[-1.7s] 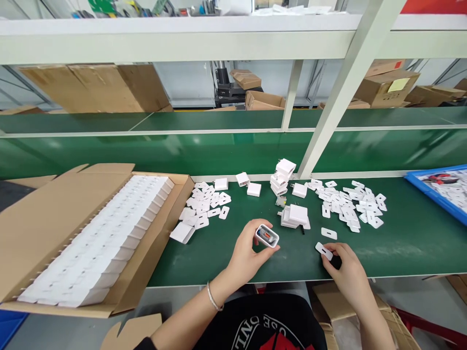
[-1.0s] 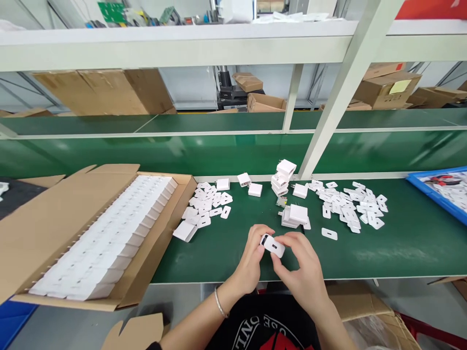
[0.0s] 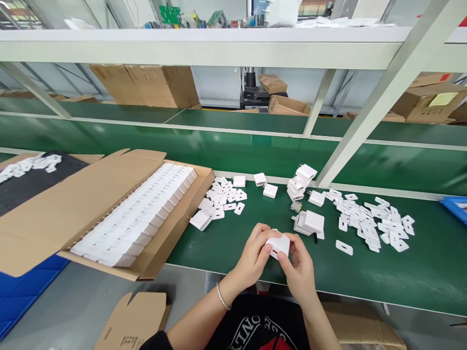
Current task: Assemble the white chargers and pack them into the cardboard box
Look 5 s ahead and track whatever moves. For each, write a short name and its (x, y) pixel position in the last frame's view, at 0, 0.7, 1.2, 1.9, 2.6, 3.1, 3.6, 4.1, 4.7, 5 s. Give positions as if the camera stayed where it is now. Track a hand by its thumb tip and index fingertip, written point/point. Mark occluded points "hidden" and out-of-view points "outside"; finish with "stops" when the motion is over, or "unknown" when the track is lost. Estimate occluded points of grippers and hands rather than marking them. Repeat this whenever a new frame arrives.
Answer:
white charger body: (279, 245) (276, 243) (275, 248) (272, 254) (277, 251) (275, 251) (272, 253) (273, 251) (268, 252) (270, 248)
white slotted end cap: (276, 252) (273, 252) (275, 259) (271, 265) (276, 260) (273, 262) (271, 262) (271, 260) (266, 261) hidden
left hand: (270, 244)/(282, 237) (267, 244)/(276, 241) (272, 258)/(270, 240) (267, 259)/(267, 245) (272, 260)/(271, 242) (269, 260)/(271, 240) (268, 256)/(269, 244) (266, 256)/(268, 240) (260, 251)/(265, 241) (255, 251)/(263, 232)
right hand: (277, 249)/(278, 239) (275, 245)/(272, 238) (277, 254)/(275, 242) (271, 261)/(269, 248) (277, 254)/(273, 246) (269, 260)/(271, 245) (274, 256)/(271, 247) (266, 260)/(269, 246) (267, 262)/(266, 246) (270, 258)/(270, 238)

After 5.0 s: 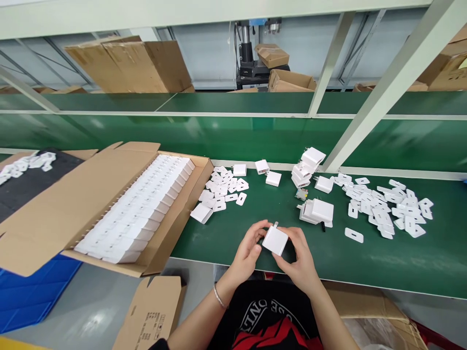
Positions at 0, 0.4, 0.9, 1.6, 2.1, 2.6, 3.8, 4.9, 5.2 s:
white charger body: (275, 240) (271, 243) (277, 246) (279, 242) (280, 243) (278, 245) (129, 255) (130, 263) (130, 263)
white charger body: (323, 210) (323, 210) (323, 210) (323, 210) (323, 210) (323, 210) (323, 210) (283, 224) (276, 225)
white charger body: hidden hidden hidden hidden hidden hidden hidden (290, 244) (283, 235)
left hand: (259, 244)/(267, 224) (280, 254)/(271, 226) (276, 255)/(272, 232) (273, 241)/(275, 233) (277, 249)/(282, 236) (274, 250)/(281, 243) (138, 252)/(146, 250) (255, 242)/(261, 223) (271, 241)/(278, 223)
right hand: (276, 250)/(275, 230) (274, 252)/(271, 233) (278, 254)/(276, 236) (283, 241)/(278, 240) (277, 247)/(276, 236) (275, 252)/(275, 235) (280, 243)/(275, 231) (286, 230)/(286, 217) (301, 234)/(303, 217)

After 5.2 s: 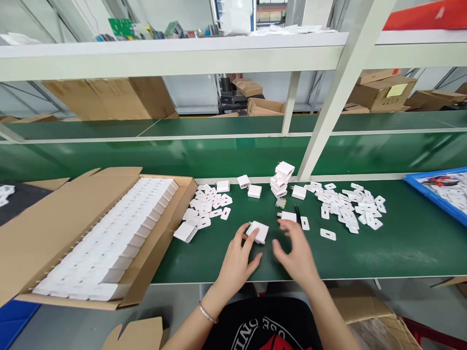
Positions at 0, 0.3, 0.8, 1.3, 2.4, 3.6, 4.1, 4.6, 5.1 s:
white charger body: (258, 231) (258, 230) (251, 233) (250, 246) (253, 246) (253, 250) stops
white slotted end cap: (328, 234) (327, 234) (330, 237) (289, 242) (254, 251) (254, 254) stops
left hand: (255, 249)/(259, 230) (257, 239)/(260, 228) (248, 236)/(254, 226) (240, 244)/(252, 236) (246, 245)/(260, 241) (243, 250)/(257, 246) (253, 256)/(261, 250) (246, 250)/(258, 251) (243, 251)/(258, 247)
right hand: (280, 237)/(280, 221) (330, 238)/(331, 229) (336, 236)/(335, 238) (296, 240)/(293, 236) (257, 247)/(254, 240) (255, 251)/(254, 244) (258, 250)/(255, 245) (257, 250)/(254, 245) (260, 247)/(254, 246)

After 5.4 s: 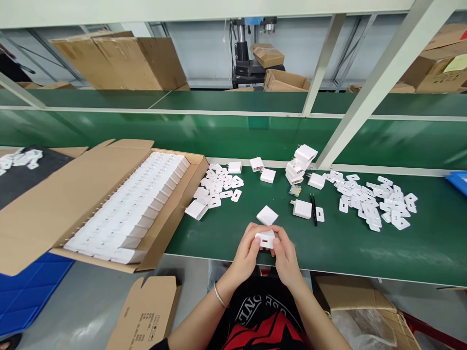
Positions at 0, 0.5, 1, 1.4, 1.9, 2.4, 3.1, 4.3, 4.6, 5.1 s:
white charger body: (265, 238) (264, 239) (264, 242) (266, 240) (269, 239) (271, 232) (211, 227) (133, 244) stops
white slotted end cap: (265, 241) (263, 243) (263, 245) (265, 244) (270, 249) hidden hidden hidden hidden hidden
white charger body: (267, 216) (267, 216) (267, 216) (267, 216) (267, 216) (267, 216) (267, 216) (267, 216) (275, 216) (278, 214)
white slotted end cap: (320, 214) (320, 214) (320, 214) (320, 214) (320, 214) (320, 214) (320, 214) (325, 220) (331, 220) (342, 221)
left hand: (258, 236)/(270, 231) (255, 235)/(269, 236) (255, 236)/(269, 238) (256, 239)/(271, 233) (260, 242)/(263, 223) (260, 236)/(268, 217) (199, 223)/(204, 218) (260, 221)/(252, 204) (280, 218)/(271, 196) (277, 221)/(274, 211)
right hand: (272, 236)/(265, 232) (266, 240)/(265, 231) (263, 243)/(264, 235) (267, 239)/(266, 232) (272, 241)/(269, 231) (274, 243)/(276, 223) (293, 237)/(292, 223) (322, 221)/(326, 216) (330, 220)/(330, 216) (341, 220)/(345, 216)

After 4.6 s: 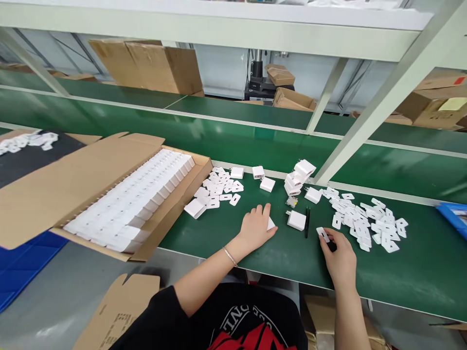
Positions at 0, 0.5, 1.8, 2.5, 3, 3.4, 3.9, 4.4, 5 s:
white charger body: (270, 224) (273, 222) (264, 241) (270, 237) (267, 237) stops
white slotted end cap: (323, 234) (333, 236) (268, 245) (268, 247) (265, 244) (262, 244) (266, 251) stops
left hand: (274, 227)/(268, 205) (271, 229)/(269, 219) (259, 243)/(269, 238) (260, 242)/(271, 229) (261, 238)/(272, 233) (259, 237)/(268, 235) (263, 244)/(260, 240) stops
right hand: (322, 234)/(323, 230) (332, 235)/(337, 232) (268, 247)/(266, 236) (272, 242)/(269, 234) (270, 238)/(266, 232) (265, 239)/(264, 236) (266, 242)/(265, 237) (265, 240)/(266, 238) (273, 239)/(265, 239)

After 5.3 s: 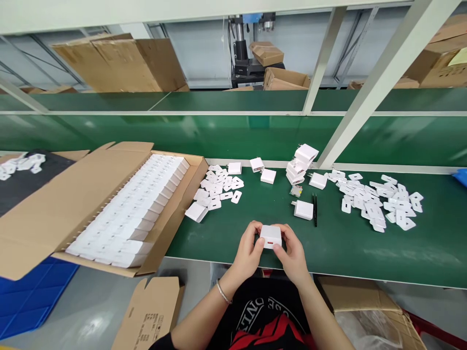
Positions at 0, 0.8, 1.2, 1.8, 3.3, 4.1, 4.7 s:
white charger body: (271, 235) (269, 234) (185, 224) (141, 235) (152, 236) stops
white charger body: (269, 176) (269, 176) (269, 176) (269, 176) (277, 209) (283, 236) (278, 234)
white slotted end cap: hidden hidden hidden hidden (343, 229) (287, 236) (278, 238)
left hand: (263, 235)/(265, 234) (273, 241)/(268, 220) (204, 226)/(184, 214) (153, 232)/(150, 226) (273, 209)/(285, 203) (280, 227)/(291, 236) (276, 231)/(287, 228)
right hand: (274, 241)/(270, 231) (270, 244)/(271, 229) (276, 237)/(277, 223) (309, 225)/(307, 219) (348, 233)/(344, 231) (294, 245)/(285, 244) (285, 231)/(276, 233)

